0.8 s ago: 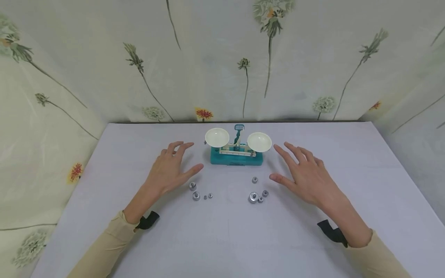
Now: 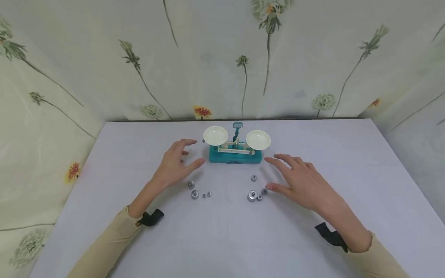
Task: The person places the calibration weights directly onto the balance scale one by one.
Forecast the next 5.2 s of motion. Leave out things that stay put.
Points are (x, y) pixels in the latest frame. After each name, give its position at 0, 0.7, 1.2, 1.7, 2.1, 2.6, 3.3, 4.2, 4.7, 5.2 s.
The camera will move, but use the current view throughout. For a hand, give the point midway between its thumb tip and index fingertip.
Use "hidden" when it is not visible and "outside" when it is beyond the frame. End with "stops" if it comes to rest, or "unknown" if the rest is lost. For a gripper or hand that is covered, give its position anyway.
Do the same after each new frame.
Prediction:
left hand: (209, 151) (214, 150) (216, 149) (219, 148) (223, 147) stops
right hand: (274, 172) (272, 188) (270, 194) stops

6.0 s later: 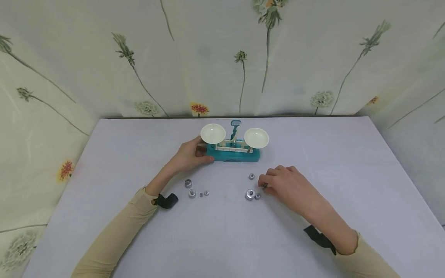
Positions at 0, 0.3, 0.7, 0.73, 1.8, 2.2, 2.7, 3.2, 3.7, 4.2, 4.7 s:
small silver calibration weight: (264, 186) (264, 185) (263, 182) (263, 182) (262, 175) (261, 173) (261, 169) (260, 164) (260, 156) (260, 152) (259, 150)
right hand: (271, 188) (271, 187) (269, 184) (269, 184) (268, 177) (267, 175) (267, 172) (267, 166) (267, 160) (266, 156) (265, 153)

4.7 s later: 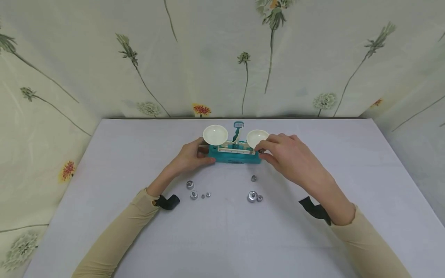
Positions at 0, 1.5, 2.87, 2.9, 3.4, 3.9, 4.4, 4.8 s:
small silver calibration weight: (261, 151) (259, 142) stops
right hand: (268, 155) (265, 145) (266, 145) (266, 145) (268, 147) (270, 151) (270, 162) (265, 176)

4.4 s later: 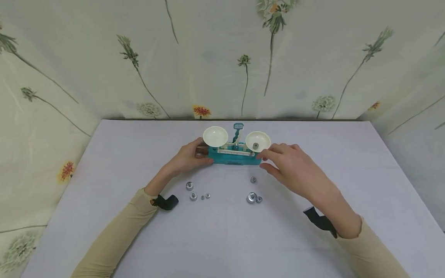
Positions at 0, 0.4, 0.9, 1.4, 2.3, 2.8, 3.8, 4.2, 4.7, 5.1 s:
small silver calibration weight: (253, 180) (253, 180) (253, 180) (253, 180) (253, 180) (253, 180) (252, 176) (253, 172) (254, 169) (255, 167)
right hand: (269, 164) (264, 177) (261, 182) (260, 182) (260, 182) (259, 183) (259, 179) (259, 176) (260, 173) (261, 171)

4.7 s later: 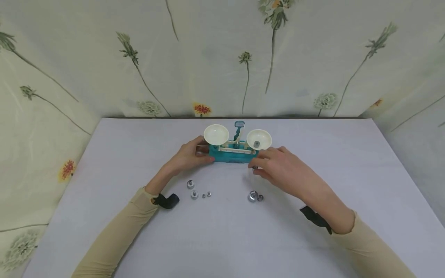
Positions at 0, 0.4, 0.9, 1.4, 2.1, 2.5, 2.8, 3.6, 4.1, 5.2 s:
small silver calibration weight: (255, 168) (256, 166) (257, 162) (259, 156) (261, 147) (262, 144) (263, 141) stops
right hand: (262, 171) (262, 169) (262, 165) (265, 159) (267, 152) (268, 148) (269, 146) (269, 142) (268, 140) (269, 153)

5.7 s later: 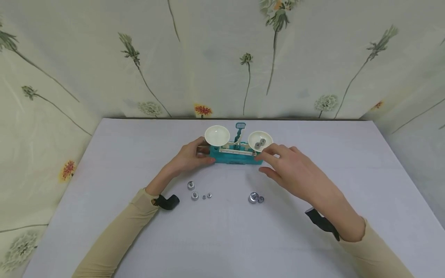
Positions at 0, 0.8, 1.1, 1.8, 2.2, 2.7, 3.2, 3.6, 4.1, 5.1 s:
right hand: (268, 166) (264, 174) (263, 177) (258, 188) (259, 190) (258, 192) stops

